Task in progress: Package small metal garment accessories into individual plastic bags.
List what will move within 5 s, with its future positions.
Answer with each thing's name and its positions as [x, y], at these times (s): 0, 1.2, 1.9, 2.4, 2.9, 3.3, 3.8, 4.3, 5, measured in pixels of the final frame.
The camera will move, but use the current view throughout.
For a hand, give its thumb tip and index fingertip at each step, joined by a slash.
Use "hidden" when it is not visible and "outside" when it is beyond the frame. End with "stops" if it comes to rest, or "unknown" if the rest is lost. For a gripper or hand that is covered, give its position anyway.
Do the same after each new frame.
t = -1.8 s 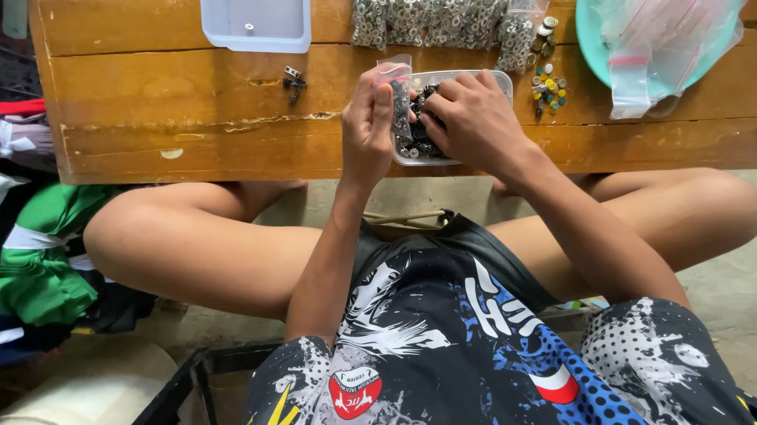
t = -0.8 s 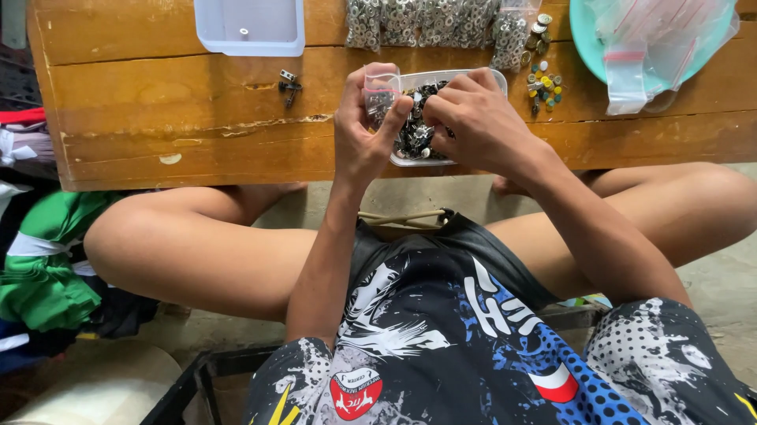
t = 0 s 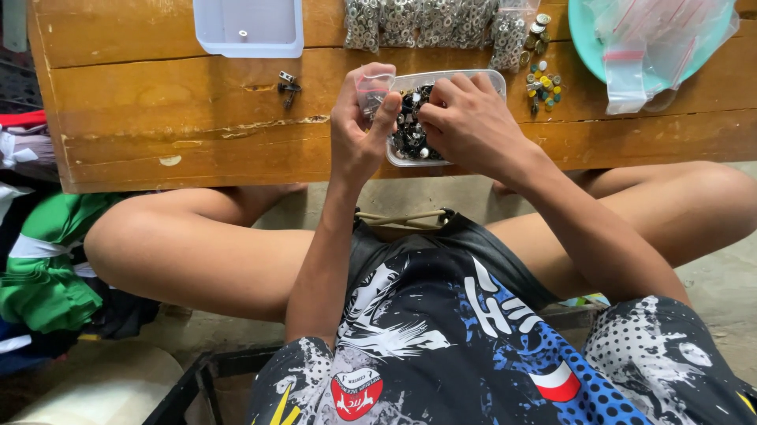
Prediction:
small zip bag of metal fasteners: [374, 97] [372, 98] [379, 78] [380, 83] [373, 90] [365, 88] [372, 92] [374, 93] [378, 96]
left hand: [396, 96]/[390, 74] [404, 101]/[384, 81] [402, 100]/[373, 64] [394, 99]/[385, 75] [380, 92]/[381, 81] [379, 91]/[376, 81] [382, 94]/[382, 82] stops
right hand: [420, 122]/[433, 125] [417, 129]/[399, 102] [438, 151]/[428, 142] [425, 141]/[408, 124] [446, 125]/[439, 128] [437, 104]/[442, 104] [414, 125]/[397, 113] [437, 147]/[433, 120] [445, 143]/[433, 117]

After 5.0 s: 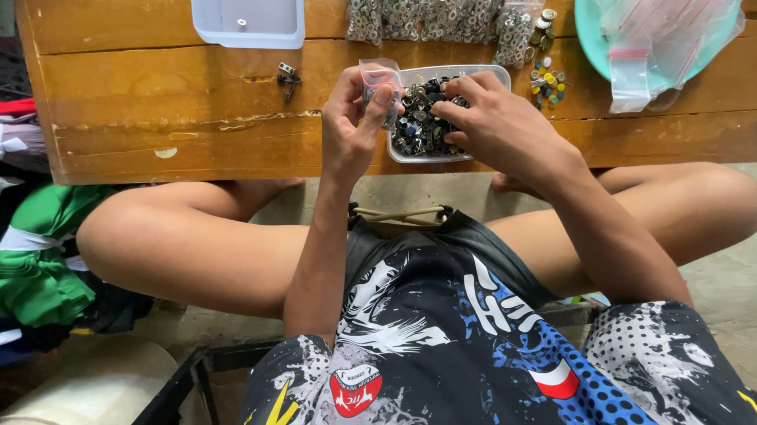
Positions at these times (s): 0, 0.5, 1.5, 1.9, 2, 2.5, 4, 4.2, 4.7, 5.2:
small zip bag of metal fasteners: [382, 89] [386, 91] [387, 92] [388, 93] [388, 94] [386, 92] [417, 110] stops
left hand: [390, 90]/[390, 77] [394, 94]/[394, 82] [396, 95]/[396, 83] [397, 95]/[396, 84] [396, 95]/[397, 85] [394, 93]/[395, 84] [420, 104]/[428, 88] [420, 104]/[429, 89] [414, 100]/[426, 87] [414, 101]/[426, 89]
right hand: [448, 138]/[437, 111] [450, 110]/[440, 97] [448, 121]/[430, 101] [457, 112]/[437, 100] [452, 109]/[440, 103] [441, 142]/[432, 122] [507, 184]/[495, 128] [502, 125]/[499, 124] [563, 42]/[552, 45] [561, 11]/[561, 3]

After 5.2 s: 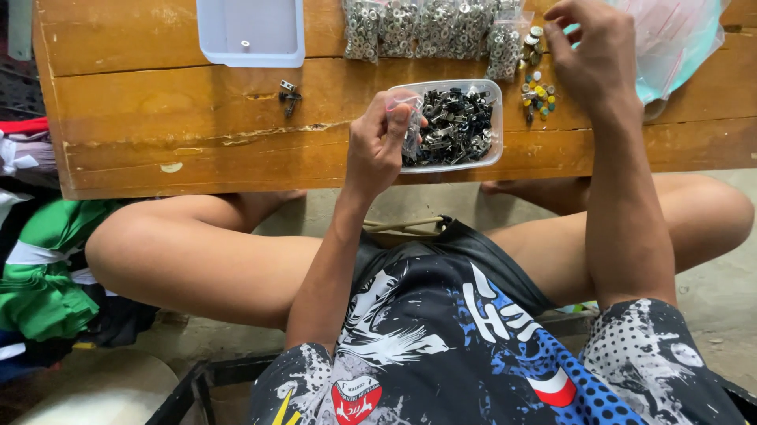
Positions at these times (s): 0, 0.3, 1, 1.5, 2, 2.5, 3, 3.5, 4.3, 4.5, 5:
left hand: [406, 111]/[418, 100] [415, 118]/[416, 98] [428, 116]/[413, 86] [420, 113]/[402, 84] [420, 109]/[404, 80] [422, 112]/[405, 85] stops
right hand: [545, 26]/[545, 19] [497, 67]/[495, 71] [442, 112]/[441, 102] [459, 143]/[450, 95] [448, 154]/[437, 98] [459, 127]/[437, 105] [474, 115]/[443, 107] [455, 154]/[453, 117] [465, 123]/[466, 119] [457, 132]/[442, 124] [484, 116]/[476, 117]

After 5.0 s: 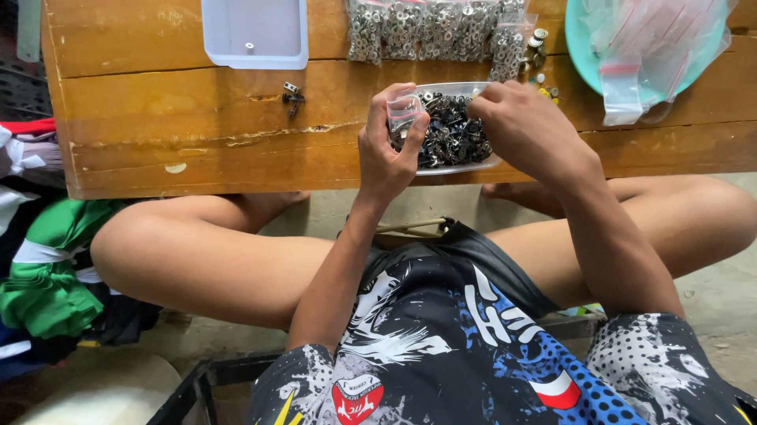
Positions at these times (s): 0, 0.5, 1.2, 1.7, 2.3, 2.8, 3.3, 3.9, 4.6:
small zip bag of metal fasteners: [403, 118] [401, 118] [400, 120] [401, 120] [401, 120] [418, 126] [425, 133] stops
left hand: [425, 119]/[411, 89] [427, 119]/[413, 91] [425, 118]/[412, 93] [425, 121]/[411, 91] [424, 121]/[412, 89] [442, 132]/[425, 96] [449, 140]/[433, 101] [450, 141]/[428, 96] [454, 146]/[435, 94]
right hand: [488, 118]/[480, 119] [459, 135]/[471, 135] [475, 133]/[489, 129] [443, 140]/[450, 125] [443, 148]/[442, 137] [459, 119]/[446, 118] [436, 129]/[432, 116] [451, 132]/[437, 113] [448, 122]/[433, 118]

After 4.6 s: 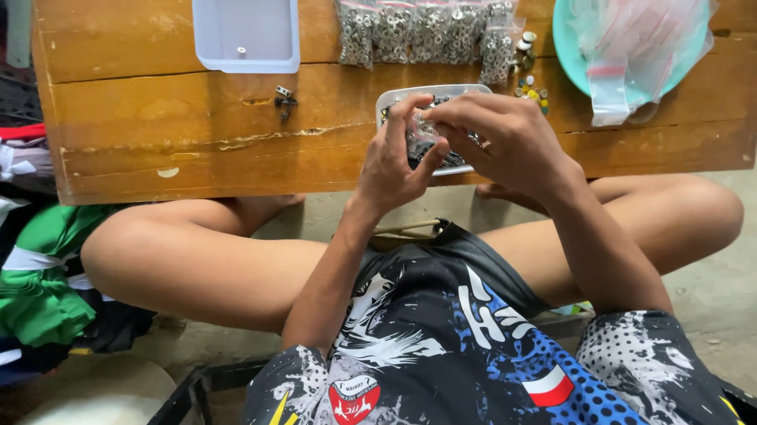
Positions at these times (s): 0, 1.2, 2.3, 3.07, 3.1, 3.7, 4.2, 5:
small zip bag of metal fasteners: [422, 131] [429, 127] [417, 105] [422, 120] stops
left hand: [448, 147]/[428, 96] [446, 152]/[434, 117] [419, 123]/[419, 111] [432, 129]/[427, 110] [432, 129]/[427, 110] [434, 132]/[432, 112] [428, 129]/[427, 117] [430, 131]/[428, 119]
right hand: [441, 124]/[426, 119] [447, 125]/[441, 117] [489, 119]/[472, 112] [466, 158]/[466, 125] [465, 170]/[465, 129] [456, 144]/[454, 106] [442, 121]/[432, 106] [475, 102]/[453, 105]

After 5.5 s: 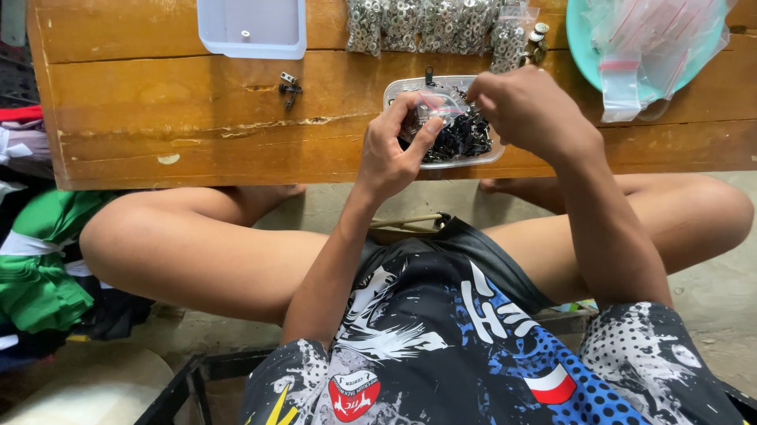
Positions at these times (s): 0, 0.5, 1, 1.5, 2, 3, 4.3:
small zip bag of metal fasteners: [434, 111] [422, 111] [422, 113] [423, 111] [423, 113] [409, 115] [392, 120]
left hand: [438, 121]/[438, 109] [418, 111]/[432, 99] [420, 111]/[431, 98] [420, 112]/[431, 99] [418, 115]/[429, 102] [424, 118]/[424, 110] [409, 122]/[416, 110]
right hand: [476, 101]/[471, 103] [472, 118]/[468, 111] [462, 125]/[460, 110] [485, 114]/[463, 113] [463, 123]/[459, 118] [470, 104]/[441, 100] [437, 130]/[445, 117]

